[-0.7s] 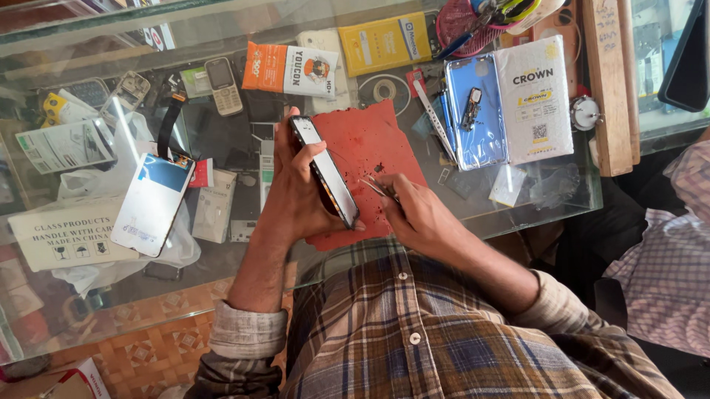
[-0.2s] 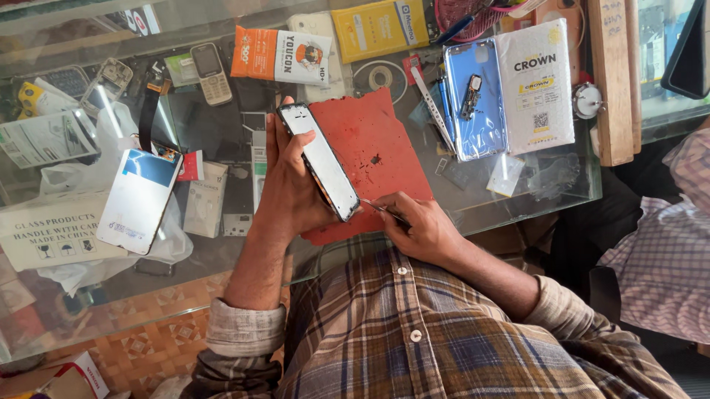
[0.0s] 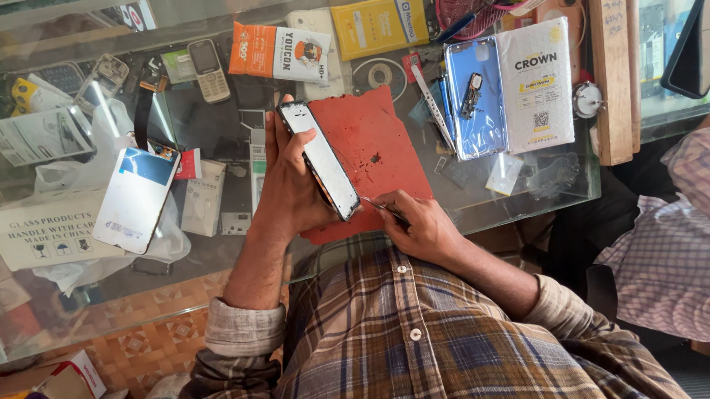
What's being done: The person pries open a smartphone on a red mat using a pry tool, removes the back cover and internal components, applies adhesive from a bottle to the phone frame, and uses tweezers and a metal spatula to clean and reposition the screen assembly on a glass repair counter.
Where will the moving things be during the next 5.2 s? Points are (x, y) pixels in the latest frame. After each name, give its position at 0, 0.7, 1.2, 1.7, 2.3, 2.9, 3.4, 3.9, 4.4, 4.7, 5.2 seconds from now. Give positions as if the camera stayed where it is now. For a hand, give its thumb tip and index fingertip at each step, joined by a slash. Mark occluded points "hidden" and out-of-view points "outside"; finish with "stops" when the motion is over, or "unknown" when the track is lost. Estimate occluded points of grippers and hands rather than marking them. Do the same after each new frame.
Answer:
smartphone frame with silver plate: (319, 161) (212, 139) (269, 162) (307, 157) (301, 175) (301, 170) (317, 188) (300, 185) (308, 195) (317, 193) (315, 175)
curved metal tweezers: (386, 211) (353, 202) (356, 200) (373, 196) (351, 162) (383, 169) (359, 163) (382, 164) (379, 153) (367, 166) (375, 167)
left hand: (360, 189)/(310, 130) (243, 129)/(196, 60) (321, 207)/(248, 123) (360, 206)/(295, 128) (339, 253)/(276, 141) (344, 239)/(280, 138) (343, 266)/(292, 154) (260, 146)/(294, 103) (330, 266)/(286, 160) (285, 155)/(322, 115) (356, 242)/(298, 142)
right hand: (381, 213)/(379, 200) (353, 212)/(350, 197) (355, 206)/(354, 192) (371, 201)/(366, 189) (357, 168)/(348, 153) (386, 176)/(378, 158) (352, 179)/(352, 173) (384, 190)/(375, 173) (366, 170)/(366, 162) (353, 176)/(355, 175) (367, 175)/(365, 168)

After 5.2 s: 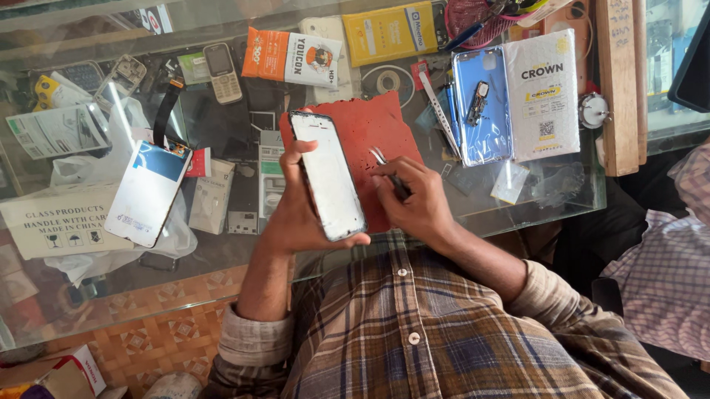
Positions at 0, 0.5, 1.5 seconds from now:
smartphone frame with silver plate: (328, 175) (335, 165) (340, 162)
curved metal tweezers: (387, 171) (393, 205) (396, 212)
left hand: (366, 244)/(313, 143) (382, 222)/(331, 136) (383, 192)/(341, 140)
right hand: (379, 179)/(377, 171) (392, 210)/(390, 196) (398, 216)/(390, 205)

